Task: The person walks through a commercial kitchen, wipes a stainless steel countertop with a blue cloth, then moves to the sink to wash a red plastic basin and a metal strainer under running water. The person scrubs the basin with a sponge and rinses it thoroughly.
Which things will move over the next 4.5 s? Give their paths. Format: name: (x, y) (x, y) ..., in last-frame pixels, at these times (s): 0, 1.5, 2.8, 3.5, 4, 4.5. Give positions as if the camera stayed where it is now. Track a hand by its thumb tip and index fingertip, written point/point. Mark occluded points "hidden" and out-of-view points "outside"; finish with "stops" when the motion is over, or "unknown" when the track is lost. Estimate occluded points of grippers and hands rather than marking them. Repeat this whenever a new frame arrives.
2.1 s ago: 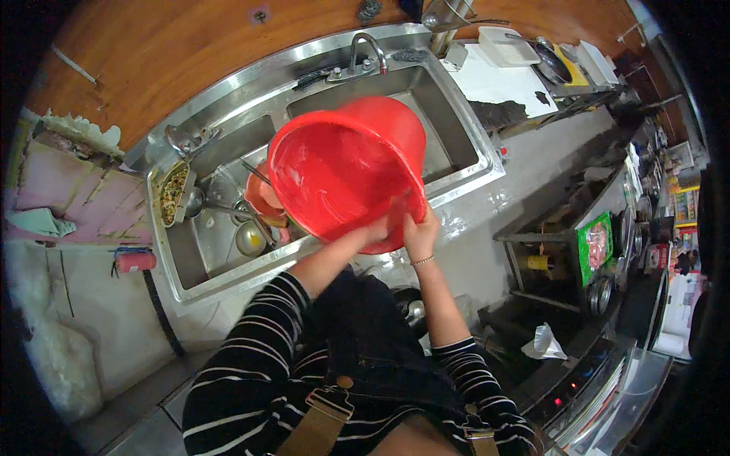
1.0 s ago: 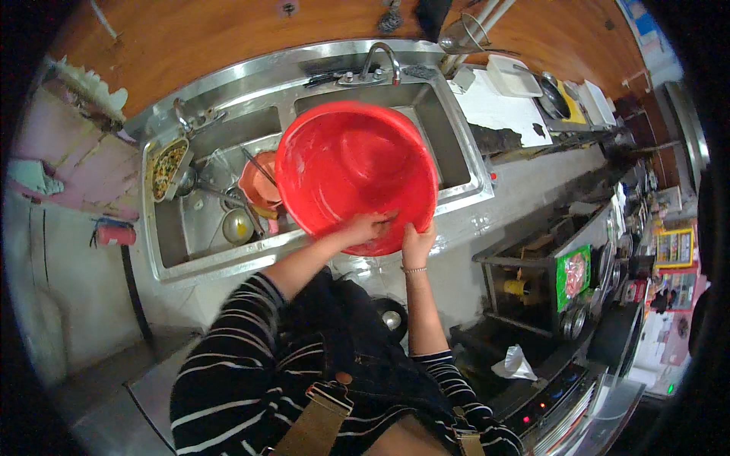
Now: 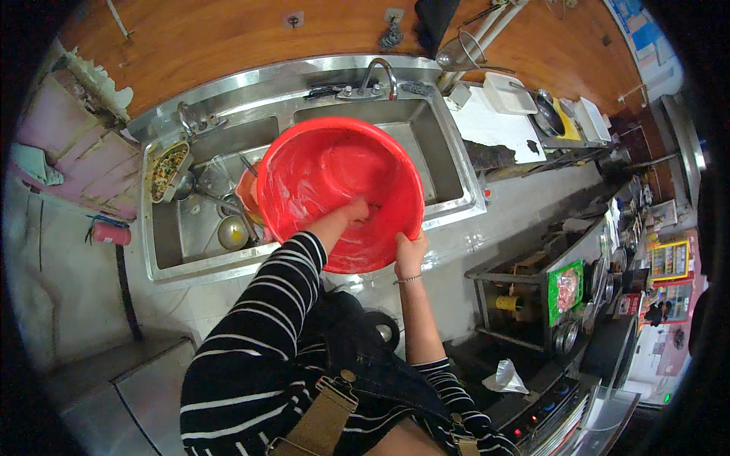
red plastic bucket: (341, 193) (365, 185) (408, 147) (399, 152) stops
yellow and green sponge: (367, 213) (397, 189) (201, 236) (204, 239) (193, 193) (223, 202)
long-handled wire strainer: (219, 179) (219, 179) (219, 179) (217, 176) (182, 198) (179, 200)
left hand: (368, 204)/(369, 205) (397, 190)/(396, 190) (190, 232)/(196, 225) (194, 237)/(198, 232) (191, 193)/(191, 190) (217, 191)/(215, 194)
right hand: (398, 234)/(399, 220) (427, 211)/(435, 216) (455, 157)/(448, 150) (255, 225)/(263, 215) (244, 236)/(258, 244) (244, 277)/(254, 272)

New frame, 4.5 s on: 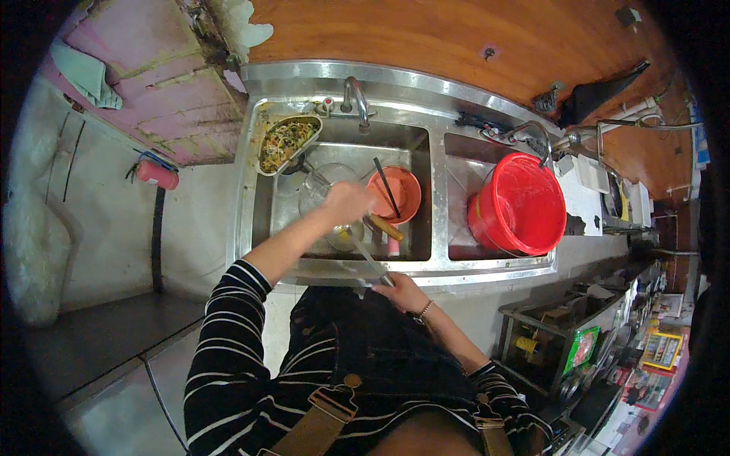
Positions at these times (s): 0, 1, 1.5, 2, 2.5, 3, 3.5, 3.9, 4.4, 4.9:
yellow and green sponge: (365, 205) (329, 149) (332, 198) (311, 160) (350, 207) (369, 214) (312, 218) (393, 201) (413, 212) (348, 230)
long-handled wire strainer: (333, 196) (345, 184) (329, 155) (299, 156) (328, 181) (352, 191) (353, 156) (394, 124) (452, 124) (413, 152)
left hand: (363, 192)/(354, 193) (330, 148)/(333, 148) (320, 176)/(331, 174) (303, 152)/(311, 142) (337, 209)/(339, 203) (373, 210)/(372, 210) (303, 213)/(309, 204) (384, 188)/(396, 185) (417, 207)/(409, 196) (350, 226)/(354, 235)
right hand: (376, 292)/(381, 286) (391, 287)/(403, 282) (393, 259)/(399, 247) (397, 249)/(399, 239) (454, 232)/(455, 230) (462, 236)/(462, 235) (416, 246)/(425, 253) (409, 241)/(403, 256) (436, 210)/(409, 209) (403, 173)/(392, 194)

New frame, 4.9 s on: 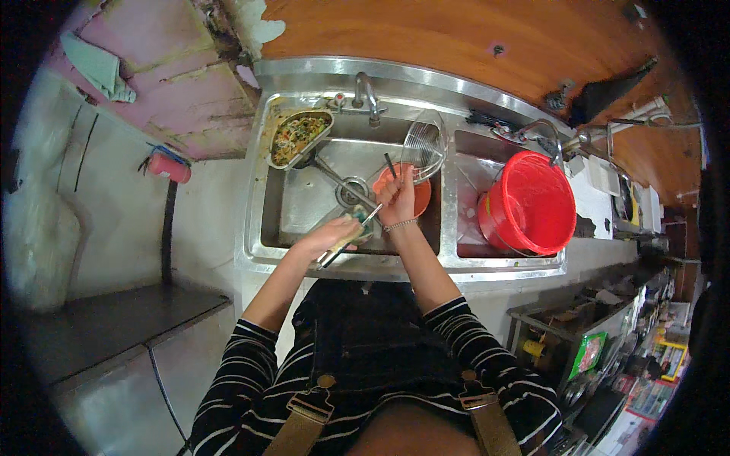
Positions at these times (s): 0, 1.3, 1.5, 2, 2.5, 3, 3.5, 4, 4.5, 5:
red plastic bucket: (529, 205) (529, 205) (529, 205) (529, 205) (525, 205) (525, 203) (525, 203) (519, 205) (514, 202) (520, 201)
yellow and green sponge: (357, 223) (367, 169) (438, 126) (452, 128) stops
long-handled wire strainer: (423, 147) (358, 159) stops
left hand: (359, 219)/(363, 228) (369, 172)/(361, 162) (444, 142)/(441, 129) (522, 148)/(516, 149) (519, 143)/(515, 144) (518, 167)/(520, 175) (519, 173)/(520, 179) (481, 195)/(474, 180) (477, 198)/(471, 180) (484, 192)/(473, 182)
right hand: (412, 168)/(401, 188) (492, 274)/(488, 272) (534, 276)/(530, 274) (560, 246)/(564, 247) (545, 230)/(557, 218) (526, 168)/(516, 172) (514, 166)/(506, 171) (519, 143)/(519, 140) (516, 141)/(514, 140) (546, 169)/(542, 175)

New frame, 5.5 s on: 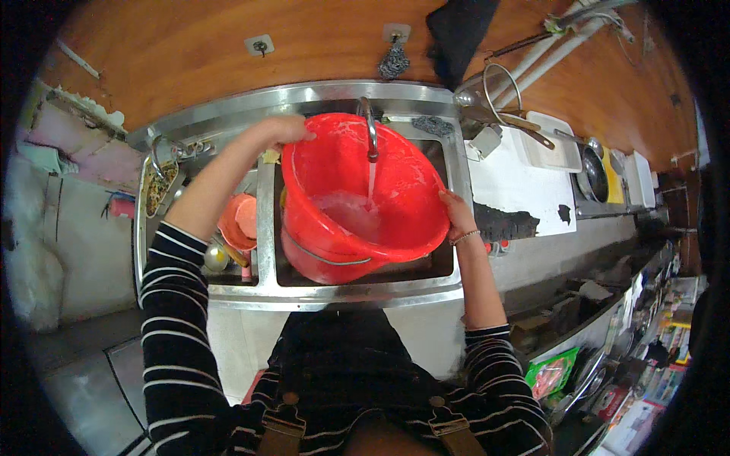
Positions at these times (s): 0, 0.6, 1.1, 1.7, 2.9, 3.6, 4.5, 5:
red plastic bucket: (359, 197) (317, 217) (332, 217) (336, 242) (367, 245) (415, 230) (412, 213) (394, 228)
left hand: (315, 140)/(310, 141) (313, 141)/(312, 136) (289, 132)/(301, 131) (268, 177)/(289, 172) (333, 195)/(355, 180) (378, 182)/(369, 166) (348, 224)/(367, 206) (357, 241)/(366, 230)
right hand: (438, 192)/(429, 190) (382, 212)/(364, 213) (411, 218)/(392, 213) (436, 206)/(422, 201) (463, 237)/(456, 221) (463, 273)/(493, 256) (509, 206)/(500, 198) (433, 219)/(452, 194)

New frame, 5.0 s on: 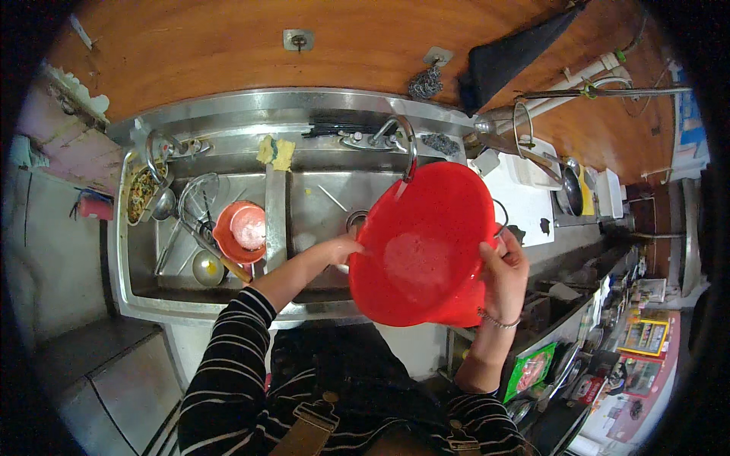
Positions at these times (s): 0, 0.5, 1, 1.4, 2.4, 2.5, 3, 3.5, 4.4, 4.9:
red plastic bucket: (422, 245) (430, 234) (442, 229) (452, 221) (438, 242) (433, 238) (437, 237) (410, 241) (343, 218) (343, 215)
left hand: (368, 254)/(374, 242) (406, 217)/(413, 209) (408, 204)/(419, 201) (419, 212)/(424, 192) (422, 180)/(423, 166) (415, 179)/(406, 164) (404, 197)/(391, 184) (352, 201)/(354, 181) (366, 205)/(339, 186) (369, 184)/(350, 173)
right hand: (482, 244)/(493, 222) (442, 244)/(469, 219) (411, 226)/(439, 198) (428, 213)/(449, 191) (506, 236)/(508, 252) (501, 237)/(503, 253) (437, 221)/(453, 243) (505, 210)/(501, 219) (385, 173)/(375, 181) (383, 184)/(370, 186)

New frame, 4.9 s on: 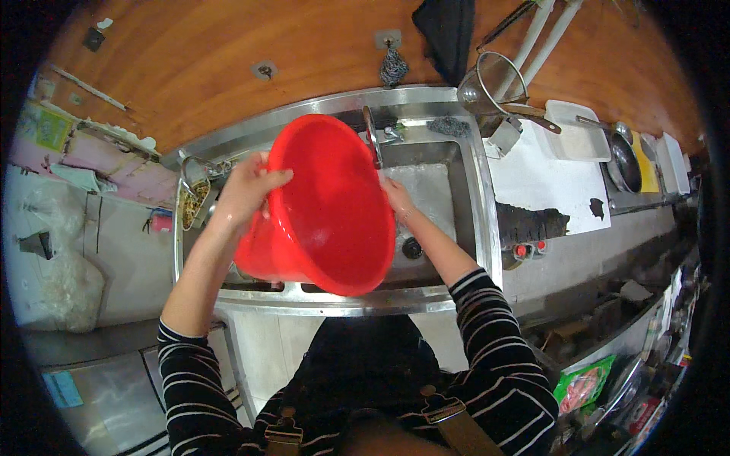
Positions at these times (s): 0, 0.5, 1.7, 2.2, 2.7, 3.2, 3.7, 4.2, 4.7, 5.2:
red plastic bucket: (319, 206) (374, 206) (314, 201) (338, 201) (378, 212) (429, 222) (433, 224) (425, 209) (395, 225) (432, 226)
left hand: (290, 172)/(283, 166) (315, 157)/(315, 163) (329, 194)/(309, 169) (286, 151)/(290, 146) (331, 183)/(327, 184) (405, 212)/(417, 213) (414, 202)/(428, 198) (395, 194)/(402, 183) (357, 233)/(368, 198) (389, 196)/(406, 168)
right hand: (381, 177)/(373, 181) (452, 199)/(447, 200) (381, 175)/(386, 164) (410, 195)/(398, 192) (429, 191)/(435, 195) (366, 185)/(385, 179) (365, 181)/(381, 176) (456, 182)/(464, 184) (444, 260)/(441, 274) (485, 176)/(507, 164)

